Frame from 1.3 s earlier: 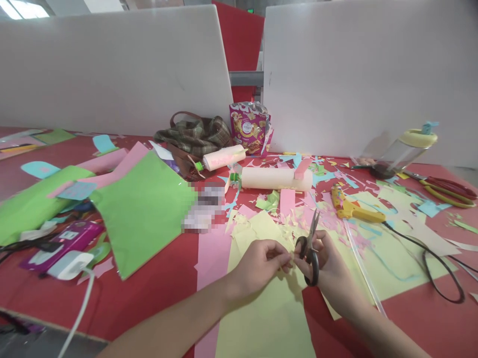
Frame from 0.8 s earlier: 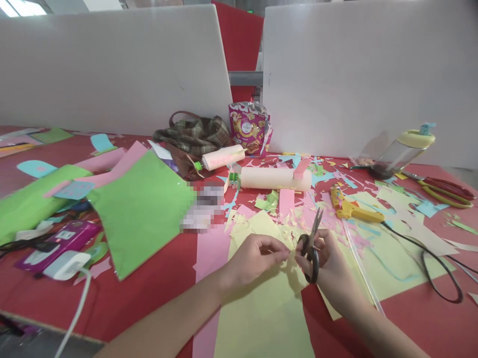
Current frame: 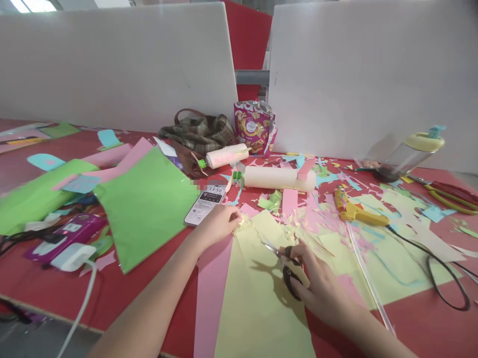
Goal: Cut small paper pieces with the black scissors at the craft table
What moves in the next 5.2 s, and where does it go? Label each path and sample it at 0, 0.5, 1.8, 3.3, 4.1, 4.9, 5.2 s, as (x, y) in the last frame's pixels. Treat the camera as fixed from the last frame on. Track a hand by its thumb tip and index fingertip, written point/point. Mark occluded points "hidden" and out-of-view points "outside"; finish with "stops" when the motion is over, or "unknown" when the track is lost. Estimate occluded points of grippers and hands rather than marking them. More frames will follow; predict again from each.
black-handled scissors: (285, 261) (280, 255) (305, 215) (318, 219) stops
pink paper strip: (290, 202) (290, 202) (290, 202) (296, 182) (302, 196) (300, 204) (301, 211)
left hand: (239, 219)/(241, 226) (242, 218)/(244, 225) (275, 272)/(273, 278) (281, 258)/(284, 267) stops
right hand: (296, 274)/(291, 263) (295, 273)/(290, 264) (307, 248)/(302, 231) (298, 176)/(298, 170) (307, 200)/(310, 199) (299, 221)/(302, 217) (313, 231)/(314, 232)

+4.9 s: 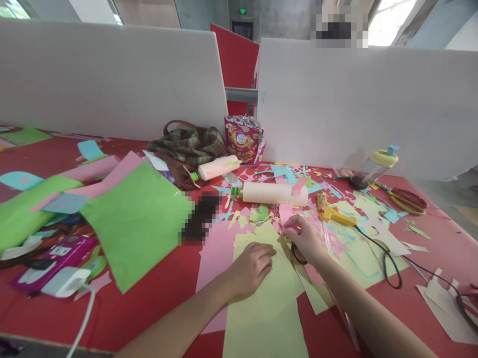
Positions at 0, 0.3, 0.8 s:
left hand: (271, 266)/(274, 273) (271, 266)/(274, 273) (271, 258)/(273, 262)
right hand: (286, 231)/(288, 227) (297, 240)/(298, 241) (339, 221)/(333, 211)

